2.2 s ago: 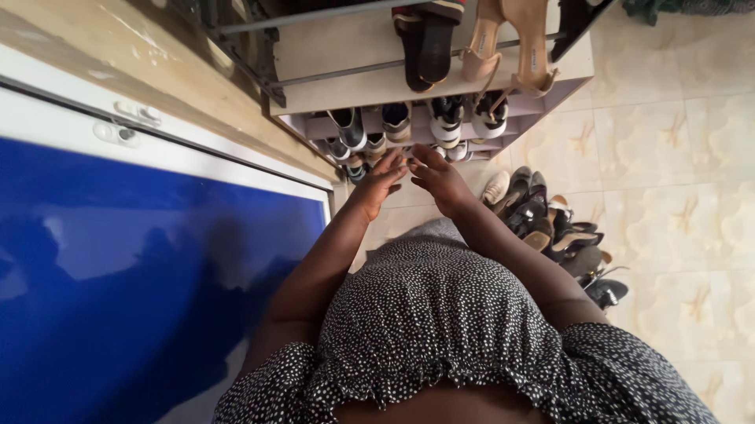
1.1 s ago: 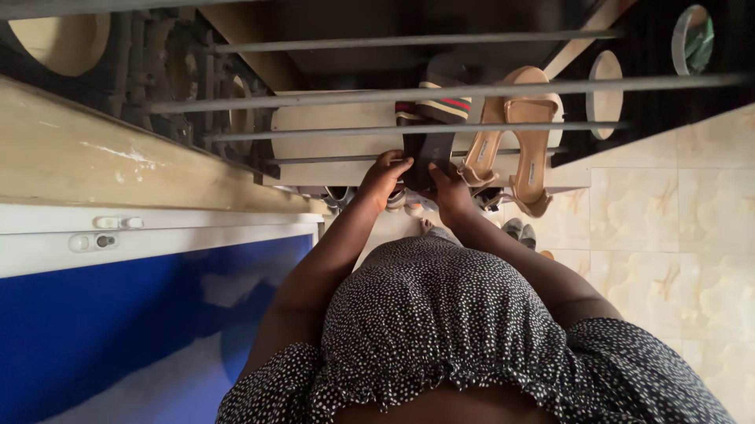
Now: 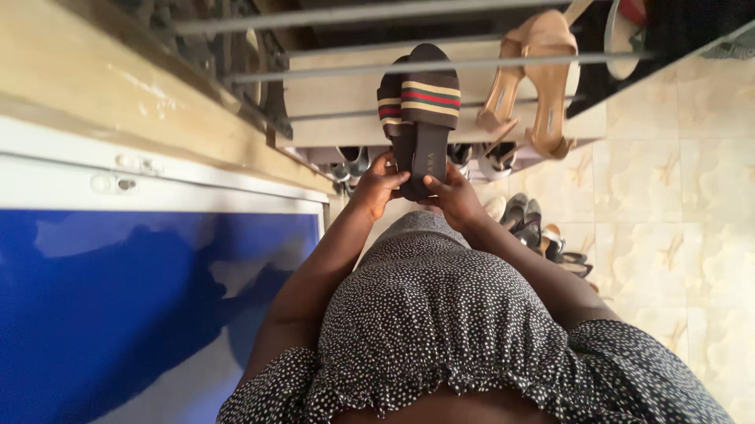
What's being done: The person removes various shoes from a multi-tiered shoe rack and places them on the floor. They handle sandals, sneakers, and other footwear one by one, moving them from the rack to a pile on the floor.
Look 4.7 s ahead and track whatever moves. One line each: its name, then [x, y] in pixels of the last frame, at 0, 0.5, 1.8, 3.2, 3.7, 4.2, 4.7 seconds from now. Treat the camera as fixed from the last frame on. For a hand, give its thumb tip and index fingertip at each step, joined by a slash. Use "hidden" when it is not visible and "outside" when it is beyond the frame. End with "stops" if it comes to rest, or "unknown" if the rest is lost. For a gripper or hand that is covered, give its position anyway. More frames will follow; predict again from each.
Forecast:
pair of black slides with striped straps: [420, 121] [448, 187] [609, 274] [573, 276] stops
left hand: [406, 172]/[401, 154] [423, 228]/[423, 206] [576, 300]/[569, 284] [581, 285]/[560, 263] [523, 241]/[511, 221] [503, 206]/[493, 186] [490, 152]/[477, 137]
right hand: [429, 178]/[430, 160] [444, 240]/[447, 219] [586, 302]/[581, 297] [580, 283]/[576, 273] [538, 247]/[541, 234] [537, 217]/[538, 200] [583, 183]/[589, 164]

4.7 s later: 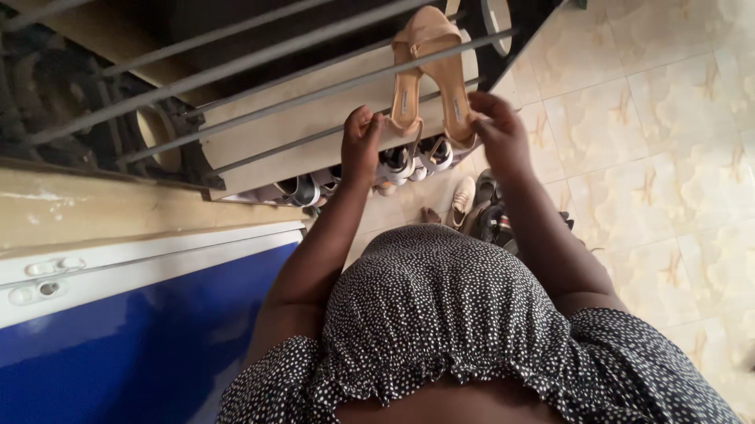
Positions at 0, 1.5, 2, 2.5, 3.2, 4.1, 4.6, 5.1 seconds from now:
pair of beige heeled sandals: [432, 77] [437, 154] [485, 191] [507, 211] [533, 227] [530, 221] stops
left hand: [380, 117]/[369, 106] [414, 205]/[409, 171] [466, 214]/[467, 194] [499, 222]/[500, 221] [530, 225]/[529, 228] [524, 229]/[505, 221] [447, 225]/[431, 212] [331, 217]/[315, 206]
right hand: [472, 117]/[473, 96] [454, 205]/[451, 182] [497, 227]/[493, 213] [523, 234]/[518, 230] [547, 242]/[542, 241] [527, 226]/[523, 221] [467, 220]/[459, 212] [430, 204]/[427, 191]

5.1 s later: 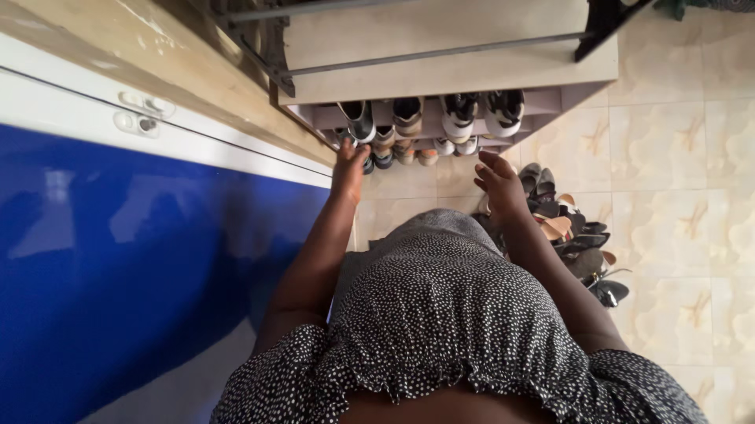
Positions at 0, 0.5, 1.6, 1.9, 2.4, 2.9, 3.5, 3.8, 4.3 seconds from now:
black shoe rack with grey metal rods: [419, 18] [419, 18] [419, 18] outside [467, 6] [455, 3] [465, 1] stops
left hand: [367, 148]/[351, 135] [313, 104]/[273, 103] [320, 81]/[269, 78] [295, 77]/[278, 73] [292, 80]/[283, 75] [304, 89]/[273, 89] [310, 104]/[294, 86] [312, 109]/[300, 92] [308, 109]/[298, 97]
right hand: [480, 166]/[480, 153] [481, 104]/[495, 72] [486, 79]/[490, 76] [494, 81]/[501, 80] [496, 85]/[506, 78] [529, 97]/[531, 97] [400, 113]/[387, 90] [408, 111]/[393, 81] [406, 113]/[393, 85]

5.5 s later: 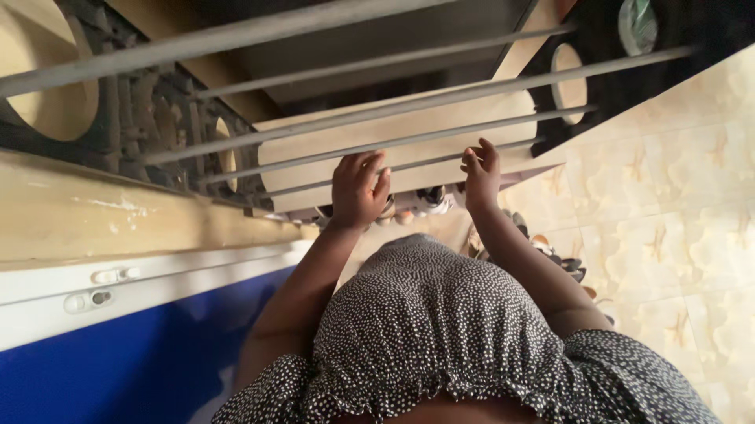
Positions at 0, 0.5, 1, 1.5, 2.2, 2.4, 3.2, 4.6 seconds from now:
left hand: [384, 173]/[380, 158] [393, 139]/[387, 129] [410, 146]/[401, 136] [413, 146]/[406, 129] [333, 169]/[327, 174] [321, 172]/[318, 187] [286, 177]/[293, 194] [271, 188]/[266, 182]
right hand: [468, 152]/[479, 140] [474, 151]/[479, 151] [480, 145]/[479, 147] [485, 143]/[485, 143] [504, 144]/[504, 146] [505, 146]/[509, 147] [534, 135]/[565, 137] [536, 134]/[561, 134]

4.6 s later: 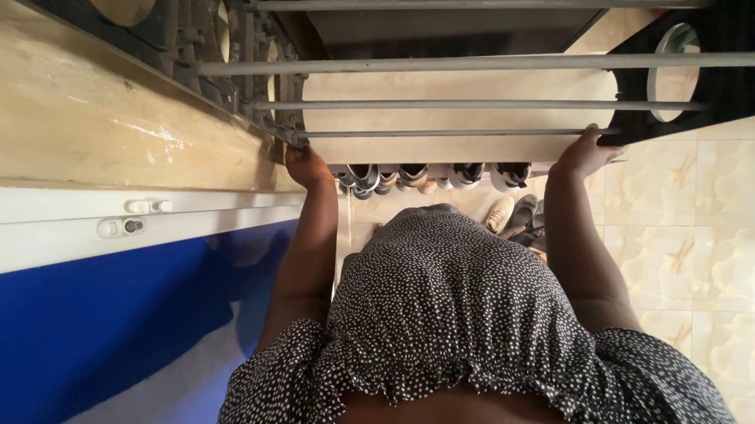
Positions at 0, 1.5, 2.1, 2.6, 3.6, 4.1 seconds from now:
black shoe rack with grey metal rods: [442, 66] [462, 66] [465, 63] [467, 64] [468, 68] [467, 70]
left hand: [302, 141]/[297, 134] [280, 150]/[285, 130] [326, 150]/[292, 145] [410, 148]/[402, 120] [409, 145]/[420, 131] [406, 145]/[417, 133]
right hand: [594, 130]/[621, 135] [592, 128]/[623, 139] [583, 124]/[626, 142] [467, 149]/[487, 120] [479, 140]/[478, 127] [478, 141]/[478, 128]

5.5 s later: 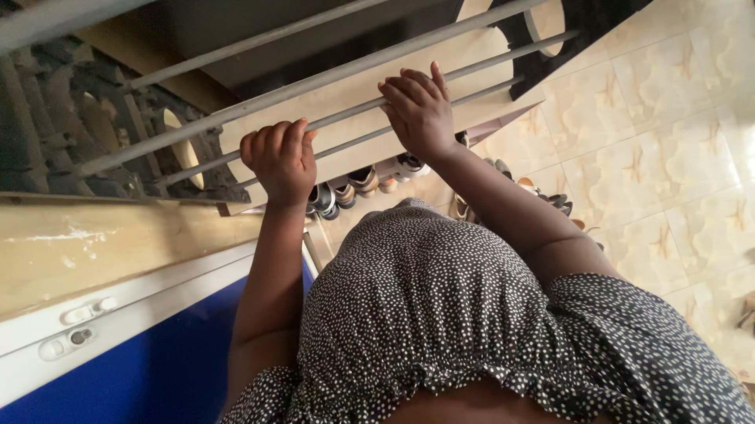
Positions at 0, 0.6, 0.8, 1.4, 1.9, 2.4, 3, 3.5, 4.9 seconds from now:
black shoe rack with grey metal rods: [336, 77] [339, 74] [347, 64] [347, 86] [356, 103] [330, 96] [344, 94] [339, 92] [337, 108]
left hand: [314, 128]/[305, 120] [315, 128]/[304, 118] [330, 127]/[317, 109] [475, 97]/[482, 68] [504, 114]/[521, 77] [484, 103]/[497, 66] [530, 91]/[528, 83] [543, 82]/[547, 74] [546, 71]/[552, 64]
right hand: [386, 105]/[383, 84] [388, 105]/[381, 86] [414, 92]/[422, 65] [564, 75]/[591, 64] [582, 78]/[626, 59] [563, 69]/[597, 47] [562, 72]/[589, 56] [560, 79]/[572, 51] [559, 67]/[580, 48]

